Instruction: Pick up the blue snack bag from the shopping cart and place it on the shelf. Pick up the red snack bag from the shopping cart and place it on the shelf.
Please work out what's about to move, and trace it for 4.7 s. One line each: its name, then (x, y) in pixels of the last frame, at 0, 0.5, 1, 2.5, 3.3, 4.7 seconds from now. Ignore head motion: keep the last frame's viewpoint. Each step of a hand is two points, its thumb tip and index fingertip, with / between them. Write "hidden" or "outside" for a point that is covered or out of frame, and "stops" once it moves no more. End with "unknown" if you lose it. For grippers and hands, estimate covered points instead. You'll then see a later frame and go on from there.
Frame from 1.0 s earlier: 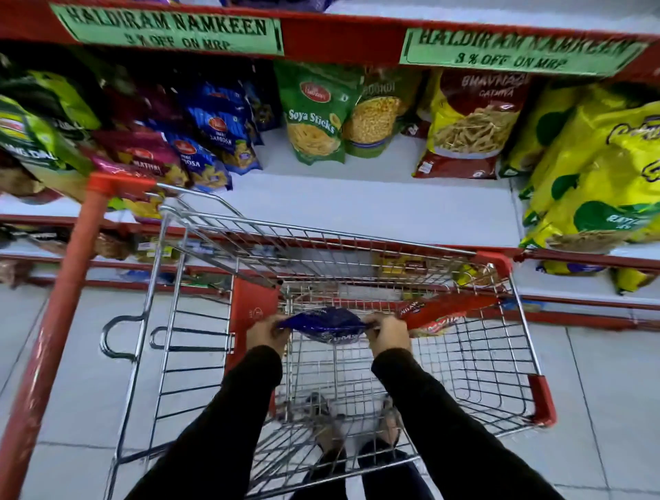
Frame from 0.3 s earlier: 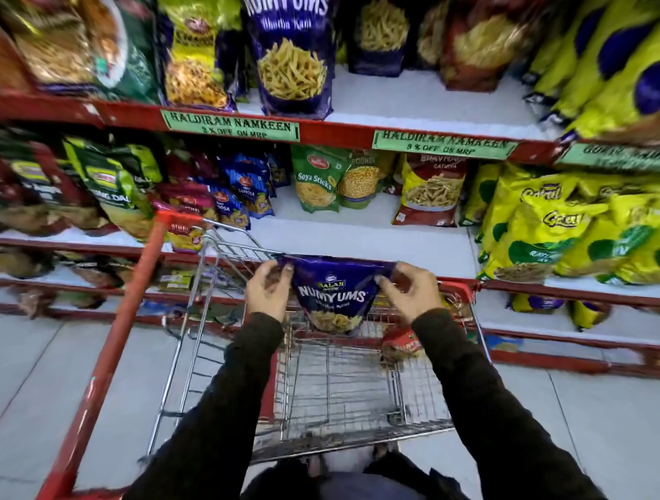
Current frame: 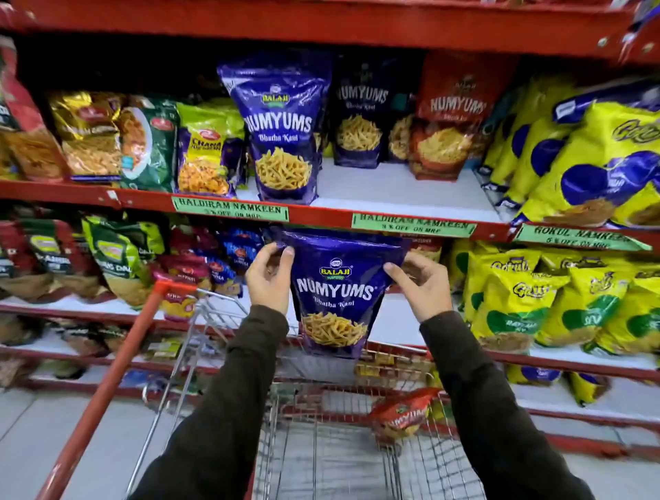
blue Numyums snack bag: (336, 292) (396, 146) (380, 124) (356, 159) stops
red Numyums snack bag: (402, 414) hidden hidden hidden (403, 405) (471, 221)
left hand: (288, 250)/(284, 246) (352, 78)/(344, 84) (345, 80)/(339, 85) (338, 180)/(334, 169) (364, 428)/(361, 408) (424, 191)/(420, 191)
right hand: (388, 267)/(386, 256) (455, 91)/(453, 95) (419, 83)/(424, 79) (405, 182)/(406, 174) (453, 397)/(446, 391) (530, 202)/(523, 201)

